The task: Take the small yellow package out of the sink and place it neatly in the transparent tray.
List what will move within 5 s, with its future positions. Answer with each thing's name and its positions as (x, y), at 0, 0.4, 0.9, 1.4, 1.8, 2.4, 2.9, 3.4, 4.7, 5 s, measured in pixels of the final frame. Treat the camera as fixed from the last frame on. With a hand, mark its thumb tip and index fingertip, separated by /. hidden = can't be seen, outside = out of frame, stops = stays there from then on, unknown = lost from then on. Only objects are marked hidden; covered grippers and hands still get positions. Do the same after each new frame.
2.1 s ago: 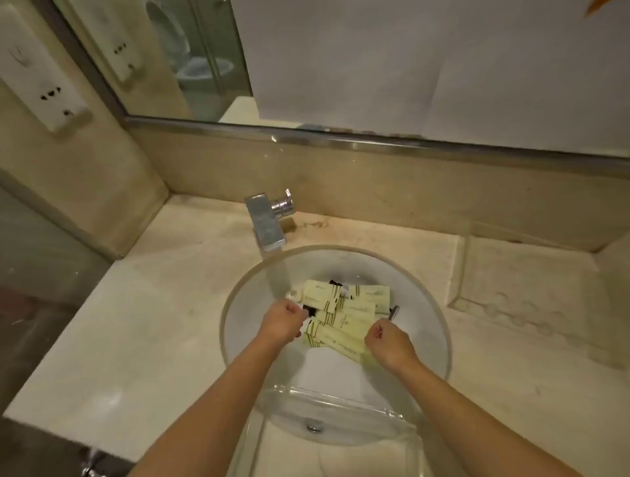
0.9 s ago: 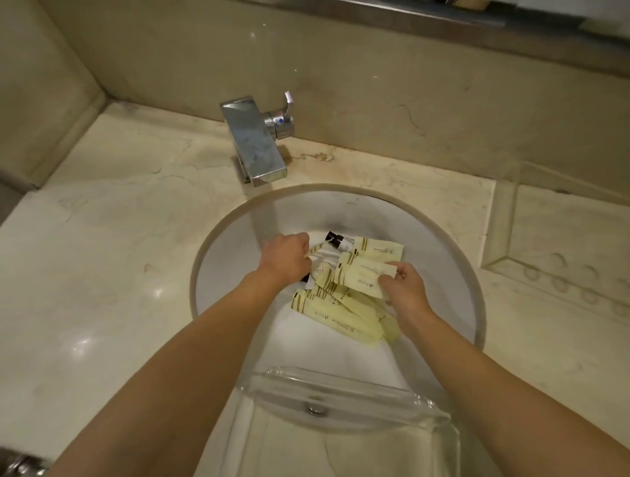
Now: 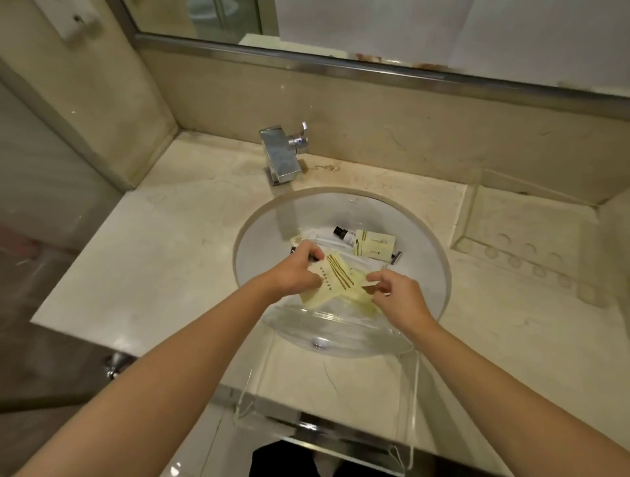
small yellow package: (366, 285) (378, 293) (355, 346) (357, 375) (356, 384) (358, 411) stops
small yellow package: (330, 279) (320, 295) (312, 321) (307, 350) (299, 373) (299, 387) (294, 393) stops
small yellow package: (374, 245) (374, 245) (374, 245) (374, 245) (374, 245) (374, 245) (374, 245) (374, 245) (371, 247) (368, 257)
small yellow package: hidden hidden hidden hidden hidden hidden hidden hidden (348, 289) (342, 304)
left hand: (317, 281)/(326, 260) (311, 286)/(320, 269) (302, 327)/(302, 300) (296, 333)/(291, 350) (273, 367)/(281, 341) (290, 375)/(304, 353) (290, 374)/(294, 363) (310, 306)/(308, 307) (347, 276)/(342, 269) (343, 292)/(338, 280)
right hand: (373, 296)/(365, 281) (381, 282)/(386, 292) (376, 347)/(372, 311) (362, 361)/(365, 360) (359, 370)/(353, 359) (356, 396)/(358, 390) (356, 404)/(350, 389) (383, 313)/(378, 314) (374, 258)/(381, 238) (372, 266)/(384, 254)

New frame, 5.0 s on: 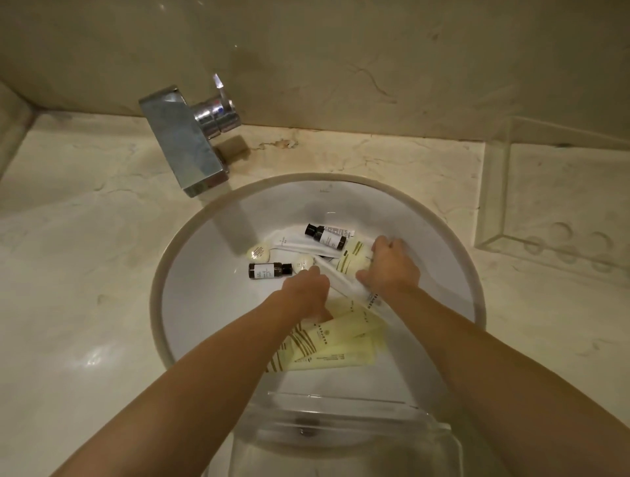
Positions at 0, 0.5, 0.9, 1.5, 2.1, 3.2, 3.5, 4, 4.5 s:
small yellow package: (356, 258) (373, 259) (368, 275) (373, 282) (371, 291) (356, 306) (359, 304) (366, 308) (343, 317)
small yellow package: (330, 332) (328, 321) (323, 323) (315, 321) (316, 324) (318, 316) (318, 312) (314, 300) (294, 311)
left hand: (329, 315)/(320, 297) (311, 305)/(308, 307) (294, 348)/(293, 321) (290, 322)/(286, 307) (299, 343)/(288, 328) (310, 332)/(298, 321) (305, 329)/(297, 320) (280, 280)/(280, 279) (269, 282)/(268, 280)
right hand: (363, 273)/(377, 252) (380, 274)/(383, 272) (381, 283)/(386, 286) (374, 290)/(375, 284) (369, 299)/(373, 290) (355, 313)/(356, 308) (357, 310)/(357, 307) (361, 296)/(374, 293) (360, 319)/(369, 318)

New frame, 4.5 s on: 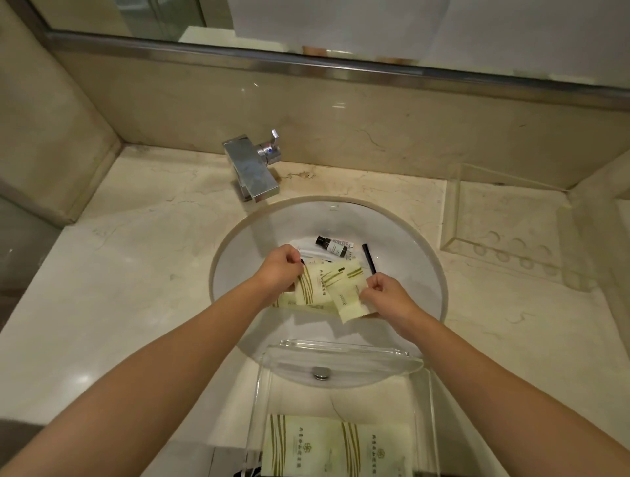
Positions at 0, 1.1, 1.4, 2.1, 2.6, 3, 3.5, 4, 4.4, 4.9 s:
small yellow package: (349, 290) (374, 322) (378, 367) (376, 447) stops
small yellow package: (315, 285) (337, 335) (322, 383) (301, 444) stops
long yellow package: (292, 300) (292, 300) (292, 300) (292, 300) (292, 300) (292, 300) (292, 300) (310, 303) (312, 307) (308, 308)
left hand: (296, 269)/(297, 264) (317, 312)/(333, 315) (305, 351)/(323, 355) (277, 402)/(298, 408) (300, 420)/(301, 404) (317, 385)/(314, 378) (287, 291)/(288, 295) (280, 294)/(279, 293) (279, 301)/(277, 294) (284, 301)/(283, 297)
right hand: (360, 295)/(367, 292) (375, 324)/(373, 289) (375, 363)/(373, 366) (378, 442)/(378, 428) (364, 437)/(355, 419) (354, 407)/(359, 405) (384, 308)/(388, 317) (363, 309)/(364, 296) (361, 304)/(360, 297) (354, 306)/(364, 296)

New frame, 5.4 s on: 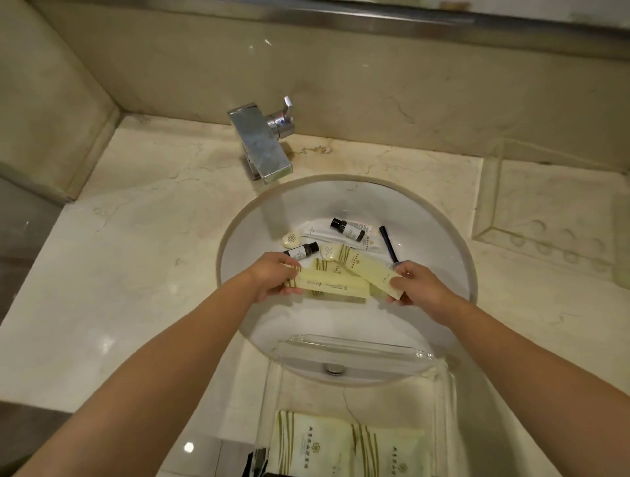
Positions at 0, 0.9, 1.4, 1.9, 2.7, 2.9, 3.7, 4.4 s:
long yellow package: (329, 283) (355, 302) (348, 312) (329, 390) (340, 404) stops
long yellow package: (370, 271) (381, 289) (376, 305) (379, 331) (379, 376) (365, 376) (349, 377) (346, 376)
left hand: (294, 274)/(301, 270) (304, 307)/(306, 298) (309, 315)/(315, 316) (292, 367)/(296, 358) (284, 361)/(294, 369) (282, 360)/(295, 366) (300, 357)/(277, 347) (301, 376)/(274, 332)
right hand: (394, 283)/(396, 280) (417, 301)/(404, 286) (414, 319)/(404, 302) (437, 346)/(419, 329) (427, 373)/(422, 369) (414, 379)/(407, 369) (413, 365)/(423, 373) (404, 364)/(416, 376)

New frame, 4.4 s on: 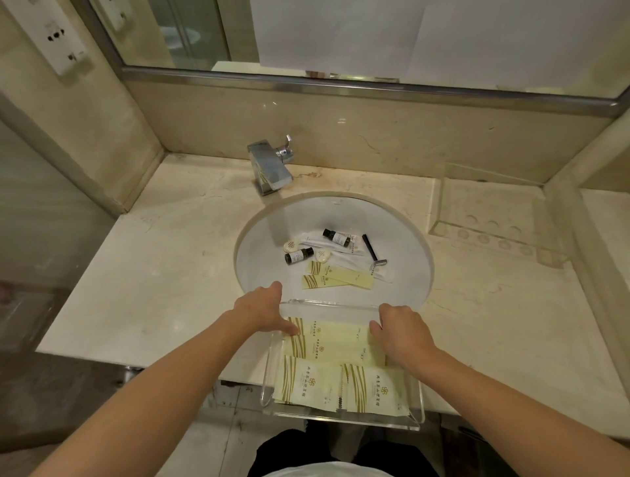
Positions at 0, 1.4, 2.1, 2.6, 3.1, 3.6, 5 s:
long yellow package: (323, 282) (323, 282) (327, 279) (334, 280) (337, 282) (330, 266) (322, 353)
long yellow package: (344, 275) (344, 275) (337, 273) (341, 266) (359, 246) (375, 230) (334, 336)
left hand: (299, 332)/(278, 301) (298, 271)/(290, 272) (312, 285)/(305, 272) (314, 293)/(307, 276) (290, 292)/(300, 283) (304, 289)/(294, 272) (285, 322)/(282, 317)
right hand: (376, 317)/(386, 325) (381, 286)/(384, 288) (361, 281)/(361, 273) (372, 280)/(367, 279) (374, 266)/(382, 276) (397, 252)/(387, 255) (361, 338)/(358, 342)

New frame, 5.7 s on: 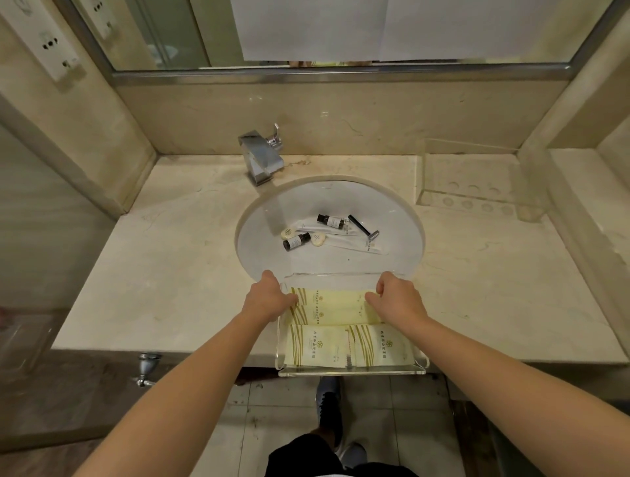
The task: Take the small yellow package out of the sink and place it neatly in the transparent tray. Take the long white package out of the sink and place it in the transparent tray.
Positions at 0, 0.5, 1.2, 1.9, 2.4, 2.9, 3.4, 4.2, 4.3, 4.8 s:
left hand: (296, 295)/(277, 287) (297, 304)/(279, 296) (296, 342)/(279, 307) (304, 314)/(278, 296) (297, 332)/(277, 298) (299, 282)/(273, 275) (291, 249)/(280, 252) (292, 225)/(292, 227) (295, 226)/(295, 225) (301, 236)/(302, 229)
right hand: (371, 291)/(379, 291) (371, 327)/(379, 312) (367, 344)/(378, 314) (355, 343)/(376, 318) (352, 342)/(367, 317) (353, 305)/(363, 304) (372, 246)/(375, 252) (376, 250)/(381, 245) (376, 249)/(380, 242) (365, 254)/(371, 251)

